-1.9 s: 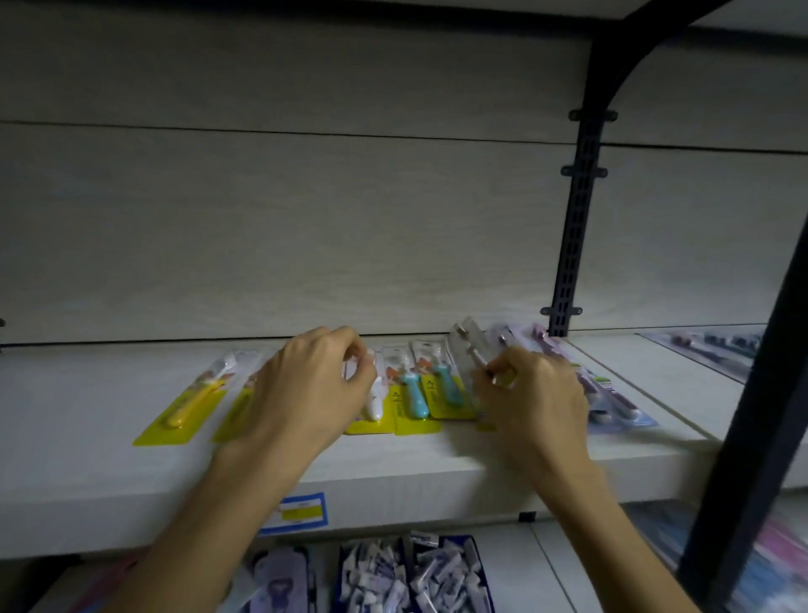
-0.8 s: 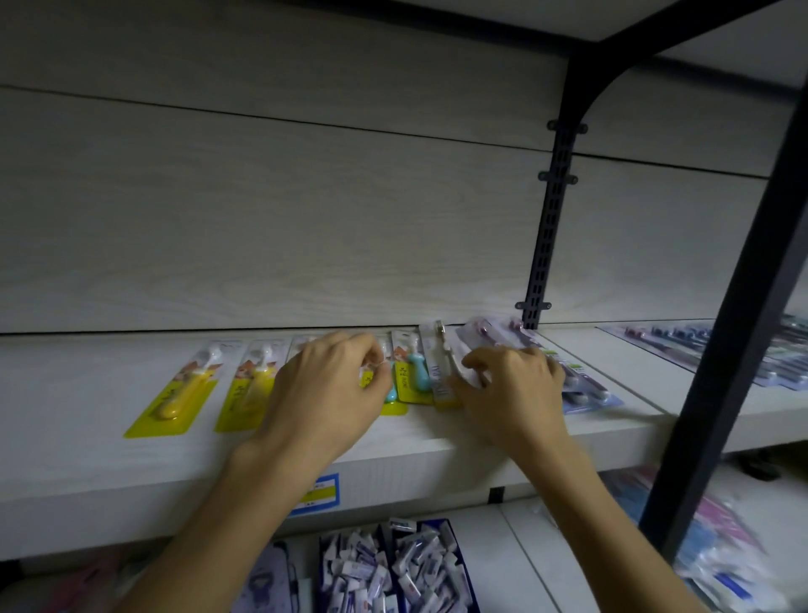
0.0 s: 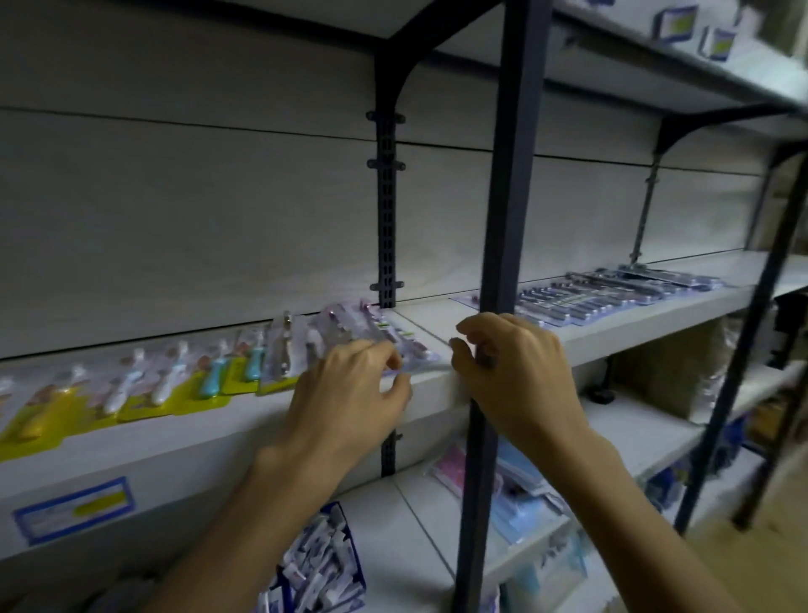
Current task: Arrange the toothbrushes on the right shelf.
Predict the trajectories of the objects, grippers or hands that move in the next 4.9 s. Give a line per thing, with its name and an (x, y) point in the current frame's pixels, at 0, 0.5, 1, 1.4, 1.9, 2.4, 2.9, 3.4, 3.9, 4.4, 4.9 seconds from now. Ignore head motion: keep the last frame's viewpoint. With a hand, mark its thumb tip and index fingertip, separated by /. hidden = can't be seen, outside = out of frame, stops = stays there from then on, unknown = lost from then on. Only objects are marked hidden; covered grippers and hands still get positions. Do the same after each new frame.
green toothbrush pack: hidden hidden hidden hidden hidden hidden hidden (678, 272) (690, 267) (699, 264) (725, 260)
brown and gold toothbrush pack: hidden hidden hidden hidden hidden hidden (664, 276) (664, 276) (695, 267) (728, 259) (728, 259)
brown and gold toothbrush pack: hidden hidden hidden hidden hidden hidden (660, 282) (660, 282) (692, 271) (730, 261) (730, 261)
left hand: (409, 362)/(403, 360) (664, 366)/(645, 362) (711, 332)/(692, 330) (689, 291)/(677, 291) (692, 282)/(684, 282) (696, 271)/(688, 273) (698, 275)/(686, 272) (705, 273)/(695, 276) (697, 272)/(676, 275) (694, 274)/(673, 275) (708, 275)/(686, 262)
right hand: (454, 341)/(455, 326) (732, 354)/(721, 338) (773, 333)/(764, 329) (739, 293)/(733, 287) (732, 289)/(726, 284) (730, 276)/(724, 275) (704, 271)/(692, 268) (707, 268)/(679, 266) (710, 273)/(684, 266) (712, 264)/(684, 260) (710, 274)/(683, 267)

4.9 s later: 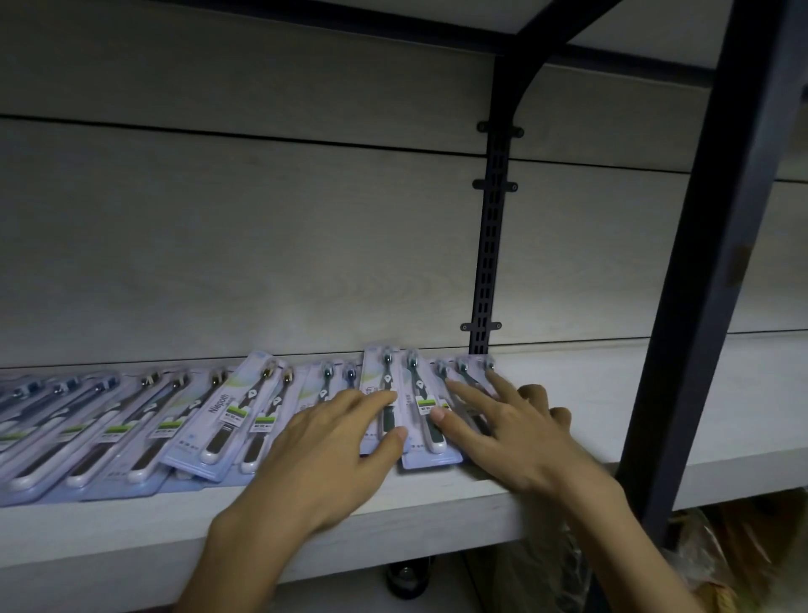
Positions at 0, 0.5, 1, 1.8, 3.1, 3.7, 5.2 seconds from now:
green toothbrush pack: (345, 399) (337, 400) (326, 408) (325, 407) (332, 409) hidden hidden
green toothbrush pack: (386, 394) (376, 398) (365, 398) (360, 397) (366, 393) (347, 399) (350, 396)
green toothbrush pack: (424, 402) (413, 408) (405, 413) (405, 414) (439, 409) (431, 410) (427, 410)
green toothbrush pack: (521, 401) (509, 400) (516, 404) (535, 403) (546, 401) stops
left hand: (407, 419)/(399, 371) (409, 424)/(394, 390) (423, 441)/(418, 392) (431, 451)/(418, 387) (461, 439)/(439, 398) (444, 433)/(436, 400) (424, 424)/(408, 404)
right hand: (439, 414)/(447, 374) (437, 420)/(423, 389) (445, 411)/(445, 398) (447, 421)/(447, 389) (459, 415)/(468, 391) (456, 419)/(466, 395) (436, 424)/(422, 396)

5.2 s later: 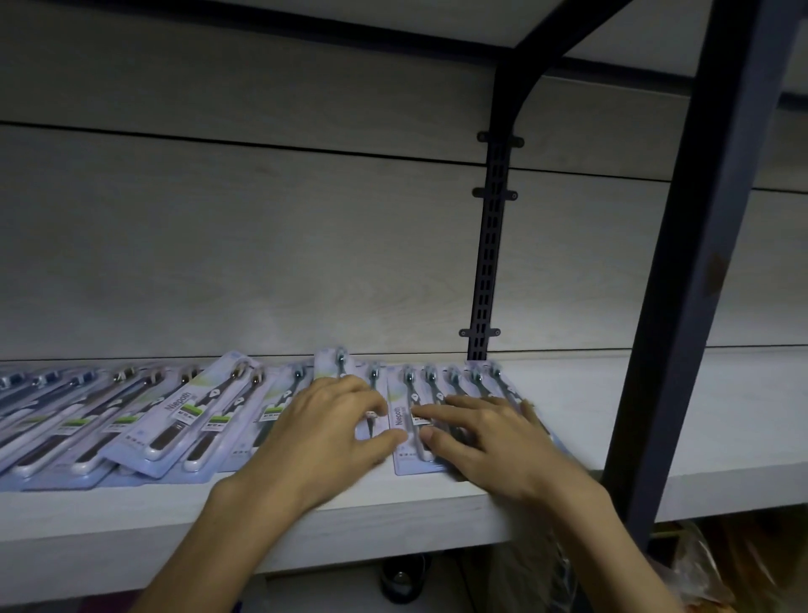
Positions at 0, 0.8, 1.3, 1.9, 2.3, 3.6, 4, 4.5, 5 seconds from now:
green toothbrush pack: (275, 409) (275, 409) (275, 409) (275, 409) (275, 409) (260, 424) (255, 427) (226, 430) (229, 442)
green toothbrush pack: hidden (307, 406) (307, 407) (301, 410) (296, 413) (293, 420) (294, 421) (265, 424) (279, 430)
green toothbrush pack: hidden (339, 405) (341, 406) (334, 409) (329, 411) (332, 419) (328, 420) (300, 421) (317, 427)
green toothbrush pack: (371, 409) hidden hidden (363, 410) (359, 413) (362, 419) (357, 420) (328, 420) (345, 427)
green toothbrush pack: (341, 396) (392, 398) (393, 400) (398, 407) (399, 414) (377, 444) stops
green toothbrush pack: (417, 412) (424, 406) (418, 403) (425, 411) (427, 418) (413, 443) stops
green toothbrush pack: (446, 412) (450, 409) (448, 409) (459, 411) (461, 415) (451, 417) (447, 418) (422, 418) (441, 423)
green toothbrush pack: (473, 411) (478, 409) (475, 408) (487, 411) (487, 415) (479, 417) (478, 418) (452, 418) (470, 423)
green toothbrush pack: (502, 409) (506, 407) (505, 407) (516, 410) (517, 416) (508, 417) (507, 418) (482, 417) (498, 422)
green toothbrush pack: (529, 408) (531, 405) (530, 406) (537, 410) (537, 410) (533, 417) (533, 417) (508, 416) (529, 423)
left hand: (410, 425)/(397, 405) (419, 415)/(424, 397) (374, 407)/(387, 375) (377, 411)/(388, 386) (378, 418)/(390, 400) (382, 424)/(372, 399) (364, 424)/(342, 393) (335, 427)/(312, 400) (364, 443)/(331, 403)
right hand: (423, 425)/(412, 398) (425, 421)/(418, 395) (428, 425)/(399, 395) (421, 428)/(401, 400) (419, 427)/(402, 401) (452, 413)/(462, 386) (454, 427)/(454, 392) (416, 437)/(413, 402) (440, 443)/(434, 398)

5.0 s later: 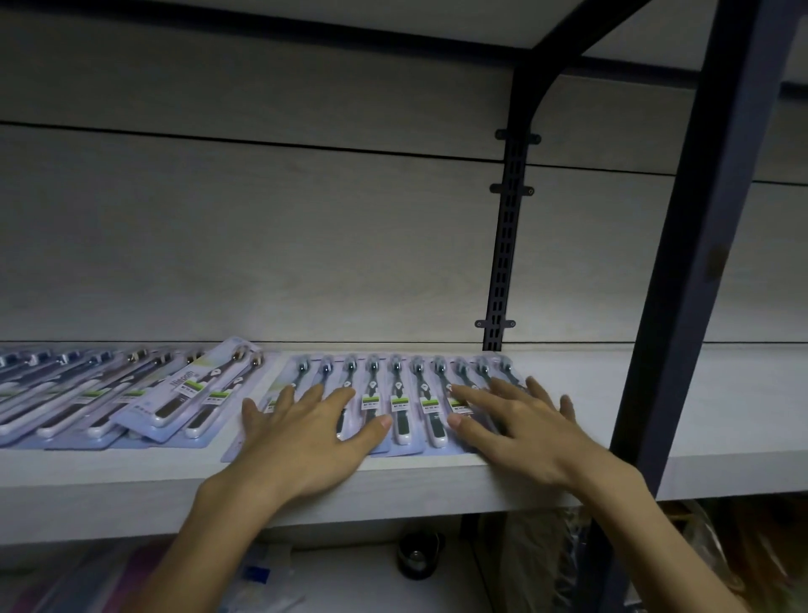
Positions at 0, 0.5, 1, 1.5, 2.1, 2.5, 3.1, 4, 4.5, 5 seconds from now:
left hand: (387, 416)/(356, 382) (396, 428)/(362, 381) (420, 445)/(392, 391) (426, 467)/(413, 397) (413, 485)/(405, 411) (412, 482)/(400, 406) (408, 485)/(400, 404) (410, 482)/(396, 416) (395, 464)/(376, 387) (401, 488)/(390, 404)
right hand: (456, 418)/(450, 380) (458, 428)/(450, 389) (450, 439)/(440, 392) (448, 454)/(436, 394) (445, 461)/(445, 395) (471, 420)/(471, 372) (465, 393)/(489, 426) (476, 414)/(476, 384) (472, 433)/(463, 379) (474, 462)/(467, 394)

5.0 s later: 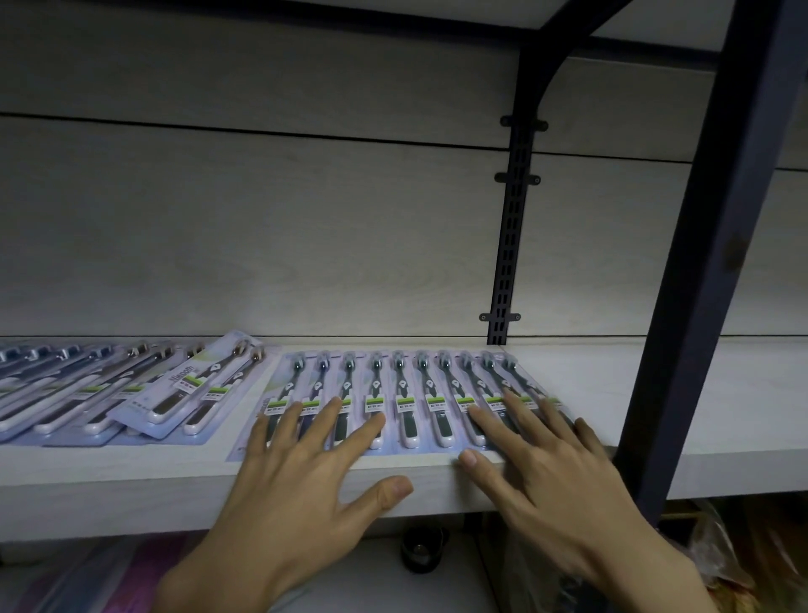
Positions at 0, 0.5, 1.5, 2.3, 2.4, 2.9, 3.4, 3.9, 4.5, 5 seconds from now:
brown and gold toothbrush pack: (93, 391) (93, 391) (93, 391) (93, 391) (93, 391) (62, 386) (31, 386) (17, 386) outside outside
brown and gold toothbrush pack: (134, 389) (134, 389) (134, 389) (104, 389) (107, 389) (104, 387) (83, 387) (81, 387) (69, 388) (70, 394)
brown and gold toothbrush pack: hidden hidden hidden (115, 390) (115, 390) (108, 385) (92, 386) (101, 385) (97, 386) (117, 393)
brown and gold toothbrush pack: (191, 380) (191, 380) (191, 380) (185, 385) (186, 384) (183, 383) (177, 385) (174, 388) (167, 389) (179, 392)
left hand: (401, 488)/(391, 399) (407, 485)/(394, 400) (215, 462)/(233, 404) (26, 439)/(131, 401) (45, 434)/(141, 402) (51, 424)/(149, 384) (51, 430)/(146, 385) (48, 425)/(140, 398) (33, 435)/(126, 404) (33, 428)/(125, 416)
right hand: (478, 461)/(471, 389) (476, 455)/(468, 390) (289, 425)/(306, 374) (98, 421)/(144, 409) (103, 417)/(150, 409) (98, 422)/(152, 409) (93, 422)/(149, 414) (89, 428)/(145, 410) (83, 434)/(144, 404) (104, 432)/(134, 412)

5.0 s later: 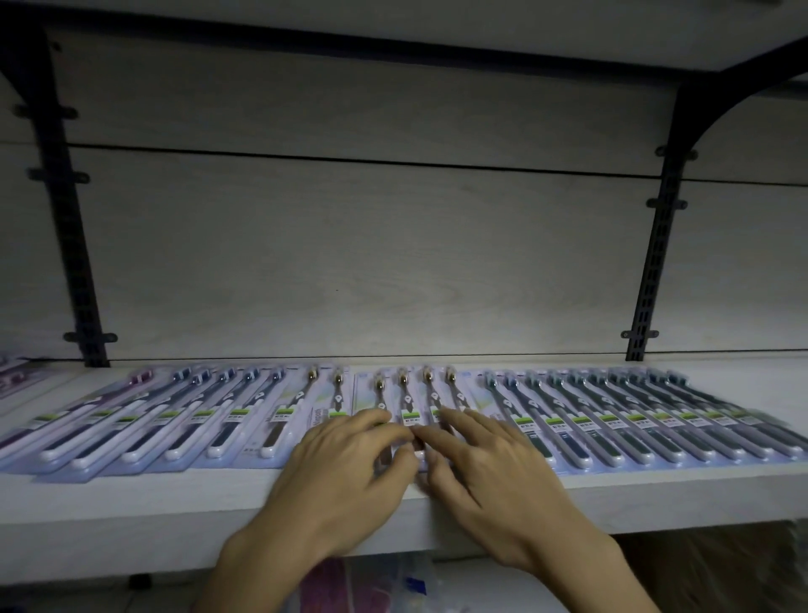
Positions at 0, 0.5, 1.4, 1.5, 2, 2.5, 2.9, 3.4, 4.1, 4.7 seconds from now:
brown and gold toothbrush pack: (287, 411) (287, 411) (287, 411) (287, 411) (287, 411) (287, 411) (290, 414) (291, 416) (328, 420) (325, 422)
brown and gold toothbrush pack: (335, 415) (342, 422) (337, 420) (336, 420) (352, 421) stops
brown and gold toothbrush pack: (438, 412) (452, 422) (447, 416) (447, 416) (444, 417) (447, 419) (444, 418) (444, 419) (447, 419) (448, 424)
left hand: (408, 448)/(421, 436) (417, 458)/(429, 436) (365, 418)/(359, 398) (355, 416)/(354, 397) (360, 408)/(366, 388) (379, 418)/(386, 391) (315, 399)/(319, 374) (296, 409)/(299, 394) (358, 420)/(360, 422) (385, 446)/(375, 424)
right hand: (432, 452)/(413, 433) (448, 470)/(416, 428) (419, 438)/(404, 420) (416, 438)/(407, 428) (418, 438)/(404, 422) (424, 442)/(407, 426) (412, 430)/(401, 427) (417, 431)/(405, 423) (414, 446)/(406, 420) (421, 468)/(409, 424)

